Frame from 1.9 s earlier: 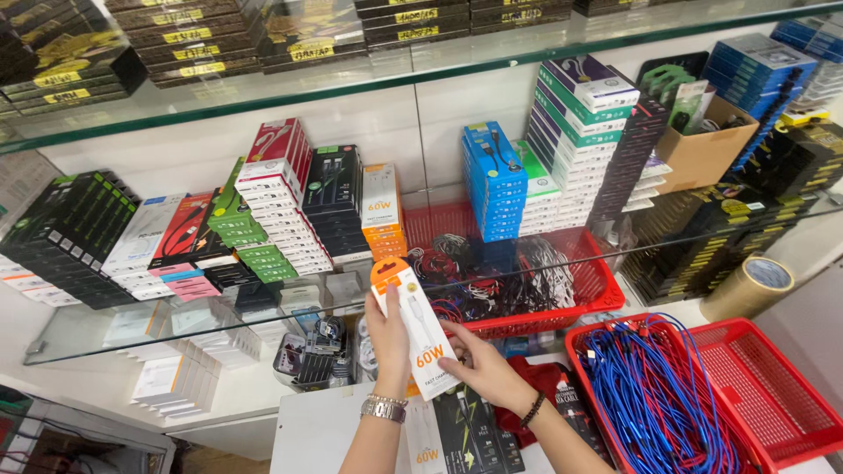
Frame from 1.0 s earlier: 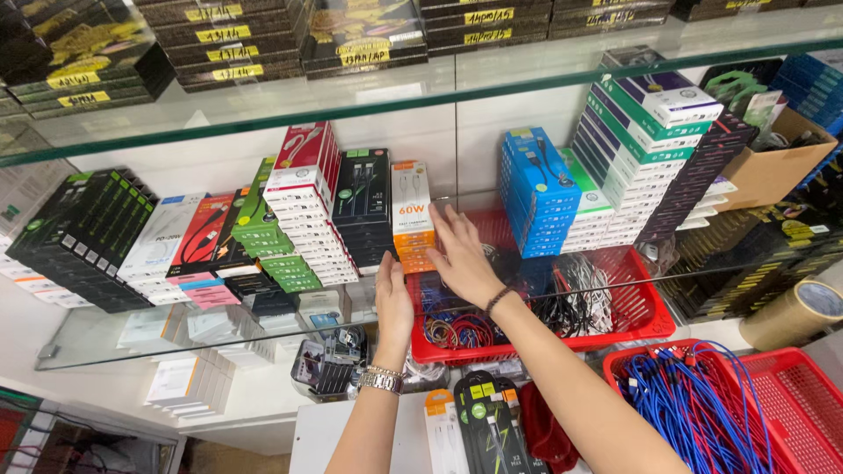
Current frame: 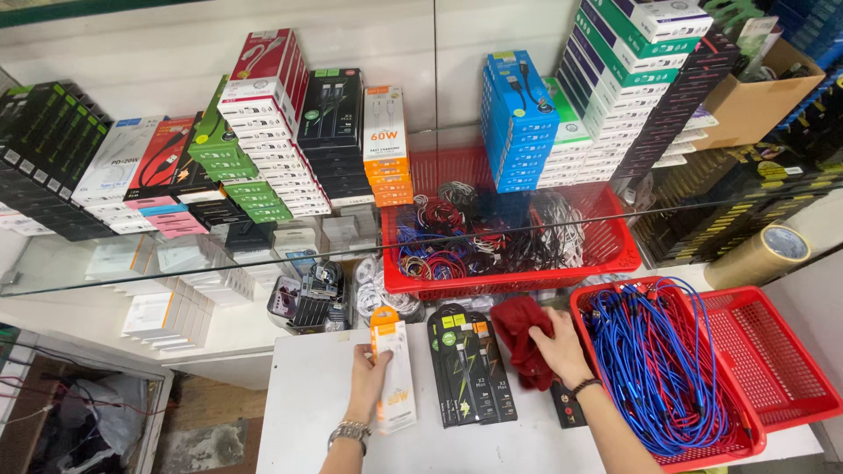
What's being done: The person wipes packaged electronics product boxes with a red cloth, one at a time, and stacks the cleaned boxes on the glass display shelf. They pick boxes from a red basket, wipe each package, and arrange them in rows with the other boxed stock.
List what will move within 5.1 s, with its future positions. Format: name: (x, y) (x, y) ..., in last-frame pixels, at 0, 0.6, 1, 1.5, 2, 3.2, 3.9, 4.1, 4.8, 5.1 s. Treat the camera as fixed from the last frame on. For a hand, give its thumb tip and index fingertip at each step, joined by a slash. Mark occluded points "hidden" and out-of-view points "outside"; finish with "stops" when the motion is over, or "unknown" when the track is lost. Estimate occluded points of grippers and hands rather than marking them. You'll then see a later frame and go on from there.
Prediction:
white and orange 60W box: (393, 371) (425, 376) (414, 325) (354, 311) (341, 282) (388, 143) (379, 112) stops
red cloth: (524, 336) (436, 282) (445, 291) (425, 366) (365, 307) (400, 358) (400, 358) (400, 358) (400, 358) (388, 368)
black and green cable box: (454, 366) (454, 366) (454, 366) (454, 366) (454, 366) (454, 366) (454, 366) (454, 366) (398, 367) (327, 365)
left hand: (395, 345)/(383, 341) (401, 320)/(417, 308) (415, 318)/(405, 299) (336, 269)/(344, 252) (324, 289)/(340, 268) (356, 182)/(339, 153) (372, 206)/(364, 177) (421, 276)/(416, 280) (384, 343)/(401, 336) (294, 340)/(335, 329)
right hand: (529, 327)/(534, 308) (426, 290)/(443, 266) (432, 268)/(440, 254) (432, 306)/(413, 296) (363, 314)/(375, 268) (402, 175)/(418, 141) (428, 199)/(435, 168) (469, 250)/(464, 250) (422, 345)/(418, 330) (394, 392)/(388, 363)

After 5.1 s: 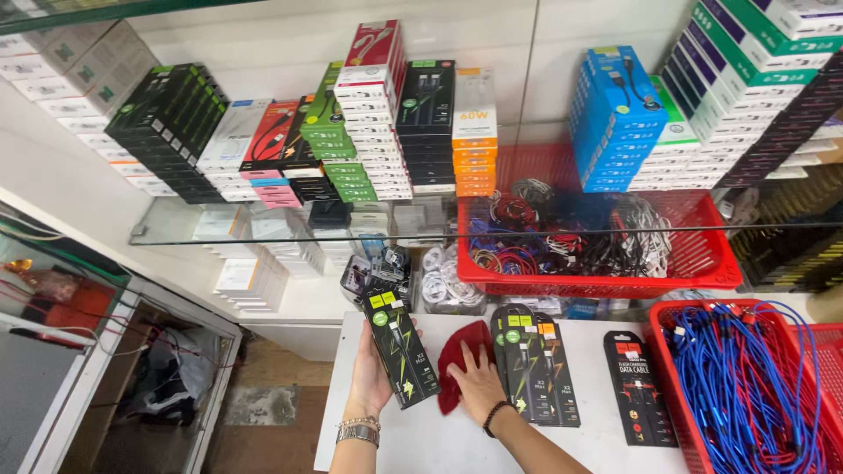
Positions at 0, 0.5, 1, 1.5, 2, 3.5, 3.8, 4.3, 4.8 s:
red cloth: (462, 361) (432, 306) (464, 306) (442, 370) (415, 334) hidden (459, 365) (450, 403) (596, 340)
black and green cable box: (399, 349) (443, 366) (423, 345) (389, 315) (383, 289) (508, 165) stops
left hand: (368, 321)/(405, 316) (418, 316)/(442, 311) (430, 323)/(432, 307) (381, 283)/(391, 268) (368, 273)/(398, 266) (483, 243)/(479, 217) (484, 234)/(481, 216) (431, 297)/(438, 299) (537, 371)/(493, 327)
right hand: (453, 388)/(449, 357) (433, 320)/(437, 283) (460, 292)/(462, 265) (436, 347)/(443, 314) (419, 340)/(415, 304) (504, 224)/(516, 194) (505, 220)/(513, 195) (456, 415)/(430, 375) (596, 334)/(604, 302)

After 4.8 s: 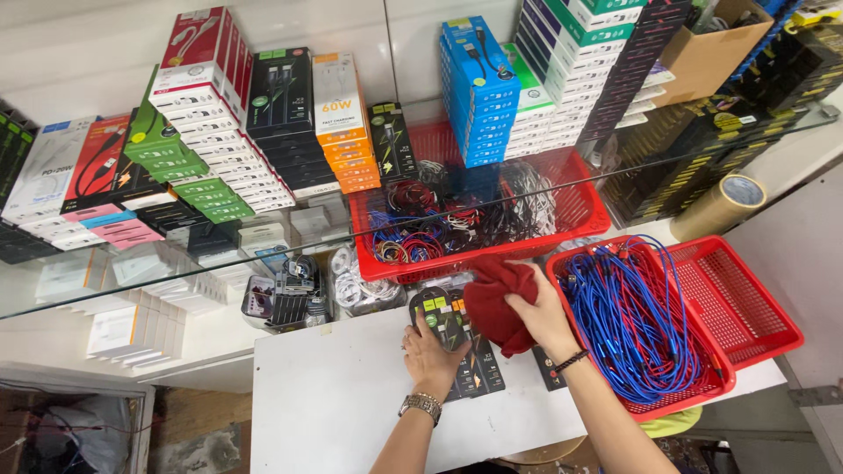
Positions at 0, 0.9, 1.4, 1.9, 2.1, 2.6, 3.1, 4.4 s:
red cloth: (501, 303) (472, 272) (434, 281) (415, 296) (376, 283) (381, 301) (462, 351) (469, 349)
black and green cable box: (440, 340) (416, 350) (405, 302) (321, 275) (315, 284) (363, 313) (375, 279) (386, 133)
left hand: (464, 343)/(415, 311) (414, 320)/(421, 316) (409, 305)/(392, 284) (286, 266)/(289, 250) (292, 277)/(298, 258) (313, 284)/(335, 267) (327, 251)/(358, 244) (408, 279)/(397, 269)
right hand: (504, 295)/(506, 264) (451, 268)/(462, 242) (426, 265)/(421, 247) (414, 289)/(410, 260) (376, 292)/(380, 247) (371, 309)/(377, 262) (445, 332)/(451, 298) (445, 331)/(460, 290)

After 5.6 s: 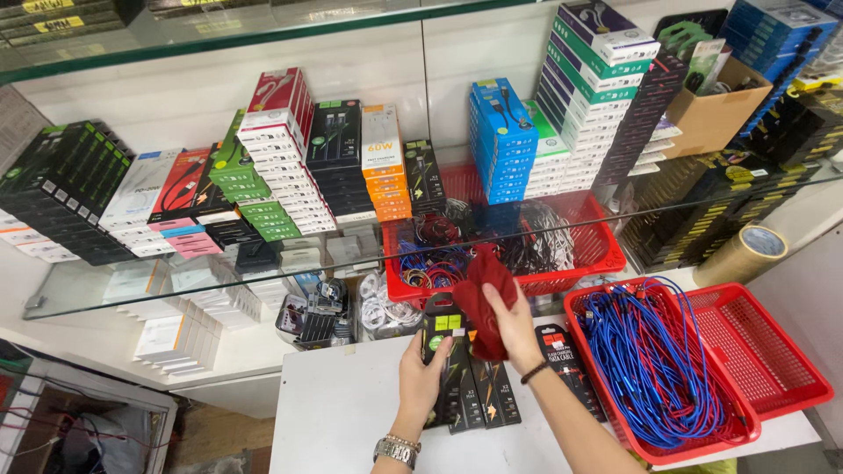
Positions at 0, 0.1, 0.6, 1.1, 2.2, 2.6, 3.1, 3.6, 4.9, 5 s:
red cloth: (485, 296) (452, 308) (449, 333) (421, 315) (491, 375) (491, 375) (491, 375) (483, 365) (451, 307) (483, 292)
black and green cable box: (444, 355) (435, 342) (409, 314) (387, 281) (428, 294) (453, 208) (420, 164) stops
black and green cable box: (464, 402) (464, 402) (464, 402) (464, 402) (464, 402) (464, 402) (464, 402) (450, 376) (433, 326) (445, 331)
left hand: (452, 342)/(446, 329) (451, 341)/(439, 319) (404, 290)/(400, 276) (377, 281)/(402, 270) (388, 254)/(408, 254) (423, 246)/(410, 233) (423, 256)/(410, 239) (447, 347)/(430, 357) (447, 326)/(431, 304) (449, 324)/(438, 304)
right hand: (471, 291)/(478, 270) (457, 299)/(466, 271) (445, 326)/(447, 301) (423, 333)/(424, 292) (466, 325)/(457, 298) (465, 242)/(473, 221) (428, 220)/(438, 187) (469, 396)/(478, 341) (450, 297)/(460, 271) (476, 283)/(480, 263)

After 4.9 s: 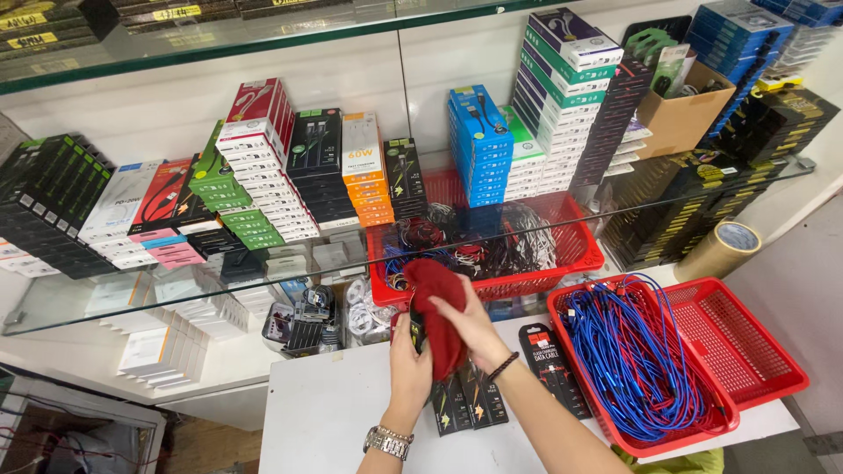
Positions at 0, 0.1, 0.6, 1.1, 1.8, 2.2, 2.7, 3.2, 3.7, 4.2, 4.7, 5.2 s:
red cloth: (436, 309) (468, 294) (445, 370) (450, 349) (499, 371) (499, 371) (499, 371) (494, 383) (434, 338) (440, 306) (454, 364) (421, 346)
black and green cable box: (418, 329) (430, 333) (369, 318) (383, 323) (430, 240) (402, 172) (400, 159) stops
black and green cable box: (449, 404) (449, 404) (449, 404) (449, 404) (449, 404) (449, 404) (449, 404) (443, 374) (444, 346) (423, 327) (375, 318) (373, 319)
left hand: (434, 329)/(417, 308) (435, 327)/(424, 308) (335, 286)/(341, 277) (340, 300)/(347, 295) (402, 248)/(390, 234) (411, 236)/(399, 214) (414, 304)/(410, 314) (448, 365)/(424, 366) (404, 315)/(442, 317) (435, 324)/(419, 302) (360, 285)/(358, 272) (347, 290)/(349, 278)
right hand: (435, 300)/(445, 274) (460, 285)/(464, 265) (430, 342)/(438, 313) (449, 351)/(455, 328) (452, 278)/(455, 247) (420, 226)/(423, 196) (441, 254)/(440, 250) (487, 391)/(501, 349) (433, 360)/(440, 318) (435, 294)/(439, 273) (434, 334)/(438, 314) (407, 340)/(417, 301)

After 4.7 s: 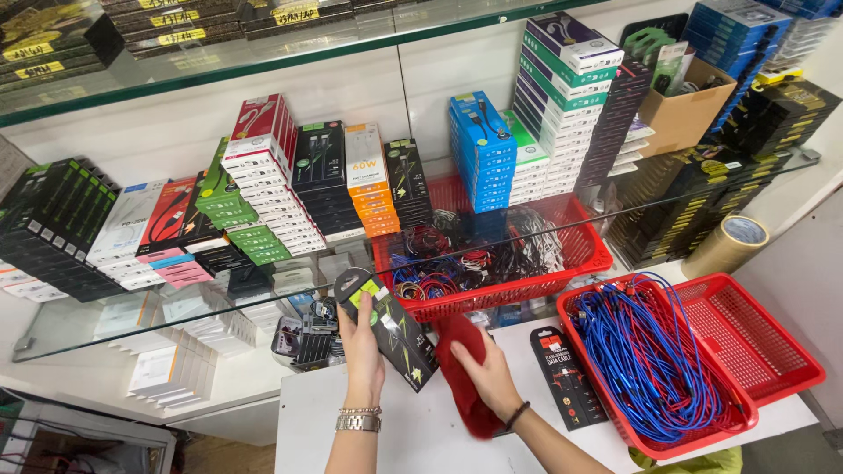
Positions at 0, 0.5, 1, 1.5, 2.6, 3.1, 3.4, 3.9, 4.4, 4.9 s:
red cloth: (468, 373) (434, 355) (440, 400) stops
black and green cable box: (389, 330) (385, 331) (374, 317) (416, 193) (401, 163) stops
black cable box with orange label: (486, 369) (486, 369) (486, 369) (486, 369) (486, 369) (492, 383) (494, 380) (419, 388) (403, 358) (403, 358)
black data cable pack with red label: (568, 378) (568, 378) (568, 378) (568, 378) (568, 378) (561, 374) (527, 377) (449, 389) (429, 385) (440, 405)
left hand: (370, 296)/(366, 283) (357, 302)/(358, 289) (353, 280)/(351, 272) (390, 220)/(372, 179) (445, 290)/(444, 278) (485, 377)/(459, 370) (482, 381)/(468, 373) (408, 390)/(396, 383) (414, 343)/(399, 332) (472, 217)/(454, 204)
right hand: (446, 343)/(448, 322) (419, 349)/(428, 310) (429, 353)/(430, 335) (436, 213)/(442, 193) (471, 251)/(457, 261) (537, 400)/(553, 363) (525, 394)/(537, 360) (448, 394)/(454, 361) (443, 329)/(437, 327) (502, 219)/(495, 211)

